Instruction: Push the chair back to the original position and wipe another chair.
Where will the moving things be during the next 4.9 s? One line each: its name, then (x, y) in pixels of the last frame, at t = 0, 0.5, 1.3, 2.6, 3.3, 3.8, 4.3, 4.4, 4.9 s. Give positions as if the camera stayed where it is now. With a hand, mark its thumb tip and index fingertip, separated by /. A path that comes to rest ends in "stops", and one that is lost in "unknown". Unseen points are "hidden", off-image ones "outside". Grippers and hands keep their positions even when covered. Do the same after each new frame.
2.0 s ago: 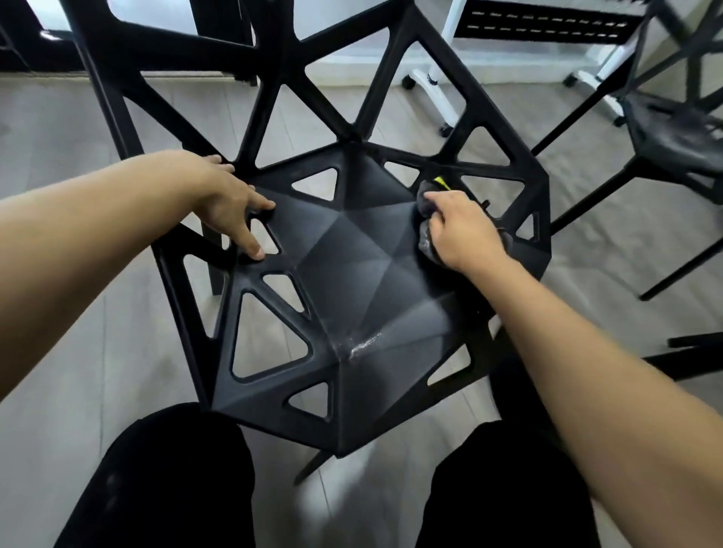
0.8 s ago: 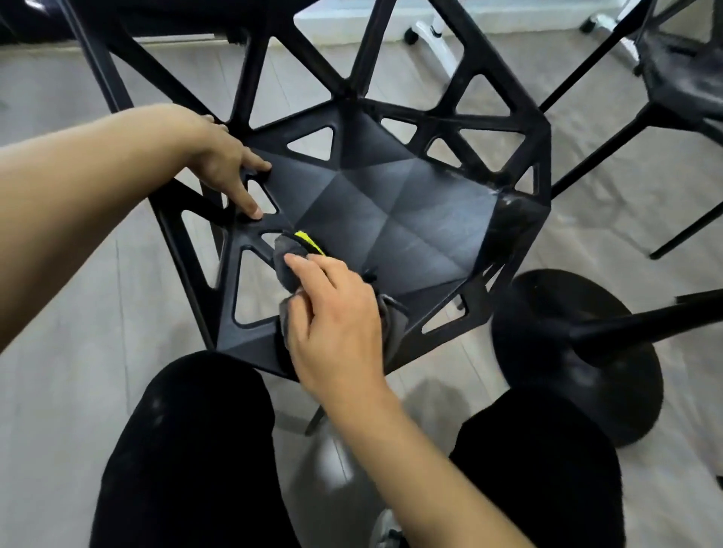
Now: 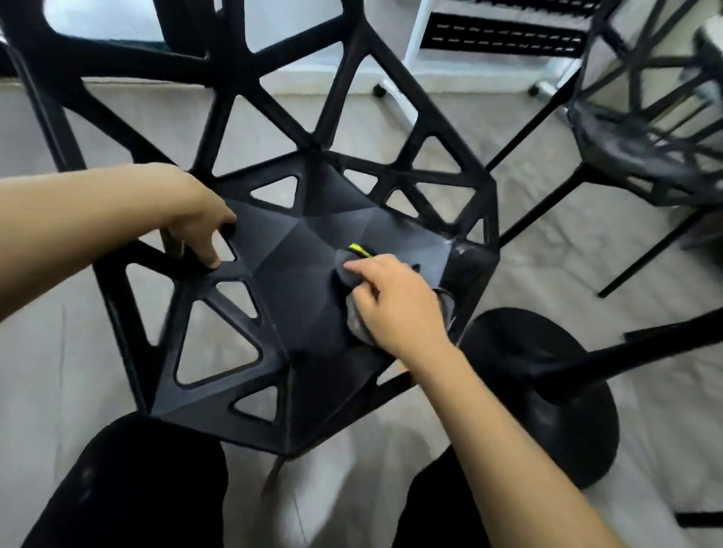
grey and yellow cleaning cloth: (378, 294) (389, 279) (439, 224) (403, 217) (326, 334) (285, 353) (228, 349) (268, 349) (408, 279)
left hand: (217, 271)/(230, 223) (350, 304)/(339, 236) (352, 301)/(340, 236) (344, 290)/(338, 235) (171, 242)/(181, 221) (171, 243)/(176, 213) (176, 240)/(171, 218) (175, 238)/(168, 216) (181, 242)/(169, 228)
right hand: (361, 285)/(346, 268) (374, 271)/(355, 252) (433, 214)/(429, 196) (374, 220)/(372, 194) (279, 329)/(266, 299) (265, 345)/(254, 317) (191, 324)/(206, 331) (232, 325)/(239, 330) (382, 264)/(388, 242)

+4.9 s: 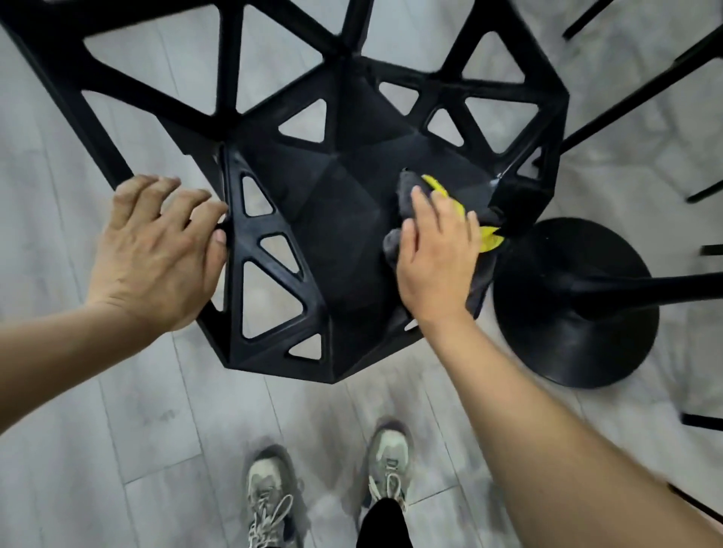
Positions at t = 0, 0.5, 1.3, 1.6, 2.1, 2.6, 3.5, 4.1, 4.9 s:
grey and yellow cleaning cloth: (438, 235) (429, 205) (349, 222) (315, 176) (364, 171) (454, 204) (539, 98) (489, 20) outside
left hand: (219, 229)/(206, 206) (215, 231)/(202, 214) (213, 235)/(200, 224) (214, 235)/(200, 228) (214, 236)/(202, 231) (212, 242)/(194, 231) (389, 259)/(374, 169) (388, 257)/(354, 204) (386, 245)/(371, 157)
right hand: (412, 221)/(421, 192) (406, 193)/(414, 160) (336, 224)/(336, 181) (296, 186)/(312, 142) (338, 184)/(357, 143) (441, 209)/(460, 173) (519, 96)/(571, 71) (484, 12)/outside outside

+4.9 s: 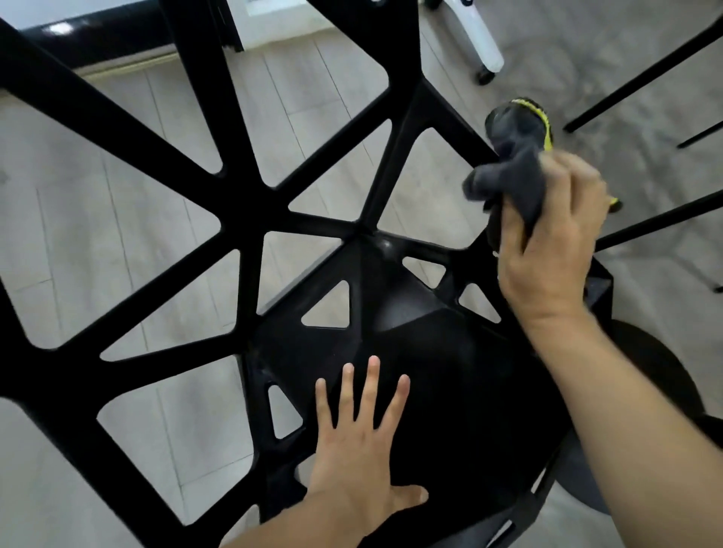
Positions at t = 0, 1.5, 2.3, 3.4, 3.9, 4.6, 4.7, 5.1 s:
grey and yellow cleaning cloth: (520, 164) (438, 90) (436, 87) (479, 289) (516, 333) (364, 434) (362, 415) (334, 386)
left hand: (429, 481)/(404, 374) (347, 410)/(338, 317) (339, 465)/(332, 347) (352, 412)/(341, 319) (355, 413)/(342, 318) (306, 438)/(327, 319) (283, 423)/(300, 312) (288, 436)/(281, 321)
right hand: (513, 196)/(533, 161) (437, 100)/(449, 66) (436, 85)/(451, 67) (449, 301)/(470, 273) (497, 349)/(511, 316) (350, 468)/(343, 420) (352, 439)/(334, 403) (307, 408)/(304, 370)

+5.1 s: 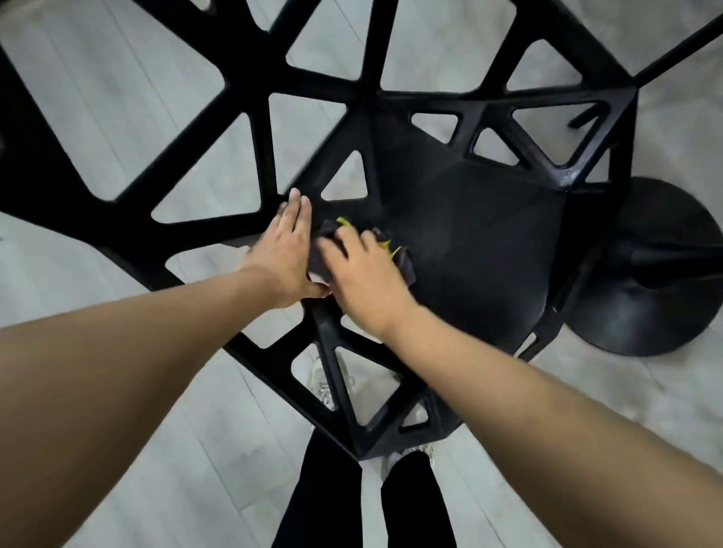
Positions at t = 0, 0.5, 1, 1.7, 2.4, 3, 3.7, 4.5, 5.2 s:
grey and yellow cleaning cloth: (361, 251) (409, 277) (530, 286) (624, 229) (567, 330) outside outside (462, 186) (391, 266)
left hand: (328, 295)/(301, 195) (327, 294)/(305, 197) (431, 360)/(438, 287) (450, 383)/(450, 284) (453, 381)/(460, 281) (428, 294)/(420, 198) (426, 299)/(423, 204) (420, 293)/(415, 207) (267, 309)/(253, 266)
right hand: (340, 274)/(331, 240) (394, 297)/(400, 263) (504, 308)/(528, 271) (618, 231)/(638, 232) (566, 325)/(578, 326) outside outside (430, 220)/(438, 180) (369, 293)/(374, 260)

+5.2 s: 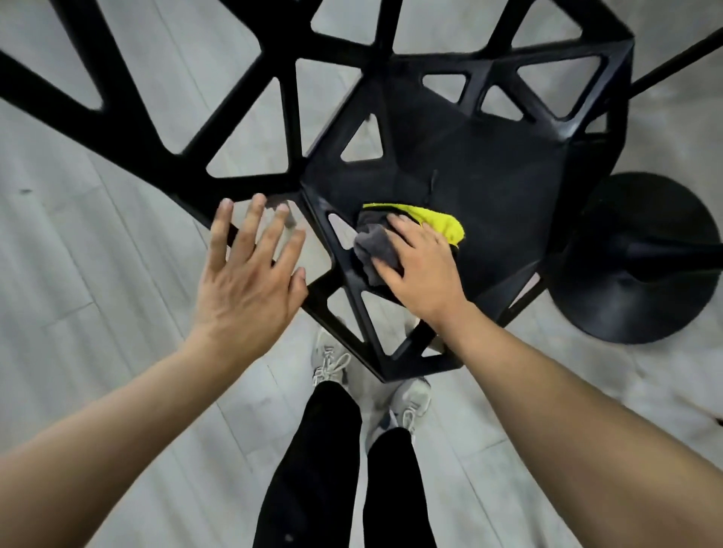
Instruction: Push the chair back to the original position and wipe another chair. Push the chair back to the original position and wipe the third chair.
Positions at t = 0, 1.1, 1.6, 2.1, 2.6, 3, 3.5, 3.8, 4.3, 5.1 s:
grey and yellow cleaning cloth: (401, 237) (376, 295) (384, 323) (374, 172) outside outside outside outside hidden hidden
black geometric lattice chair: (378, 164) (378, 164) (370, 115) (379, 114) (385, 139) (378, 186) (337, 302) (319, 322) (332, 309) (332, 309)
left hand: (295, 263)/(283, 225) (246, 246)/(237, 184) outside outside outside outside outside outside unknown
right hand: (380, 260)/(386, 231) (358, 291)/(355, 298) (386, 297)/(387, 306) (413, 79)/(437, 86) (15, 201)/(71, 201) (17, 389)/(48, 391) outside outside unknown

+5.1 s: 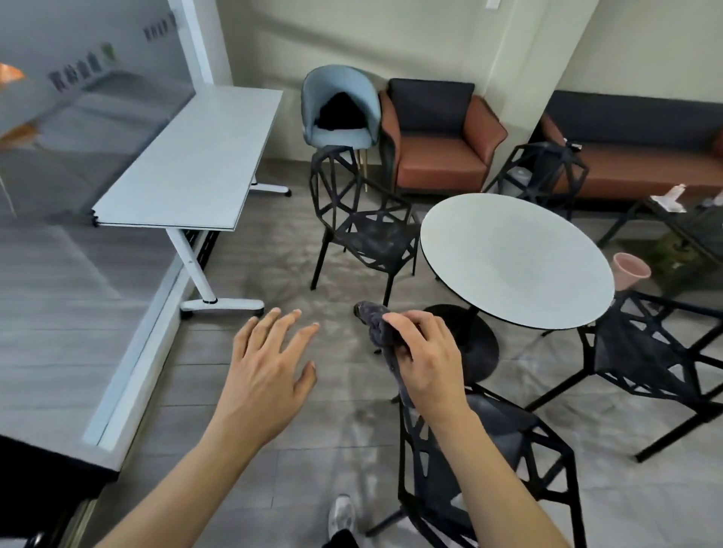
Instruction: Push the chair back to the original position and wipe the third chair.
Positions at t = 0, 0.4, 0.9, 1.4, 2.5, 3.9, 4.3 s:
grey and yellow cleaning cloth: (384, 337) (364, 245) (353, 187) (353, 169) (360, 179) (324, 140) (321, 142)
left hand: (308, 365)/(309, 334) (309, 255)/(312, 236) (310, 181)/(314, 170) (313, 162)/(317, 155) (310, 176)/(315, 171) (311, 145)/(314, 161) (311, 144)/(314, 156)
right hand: (403, 343)/(392, 316) (376, 248)/(369, 228) (363, 189)/(358, 170) (361, 171)/(359, 155) (366, 180)/(366, 171) (323, 137)/(320, 134) (317, 138)/(315, 137)

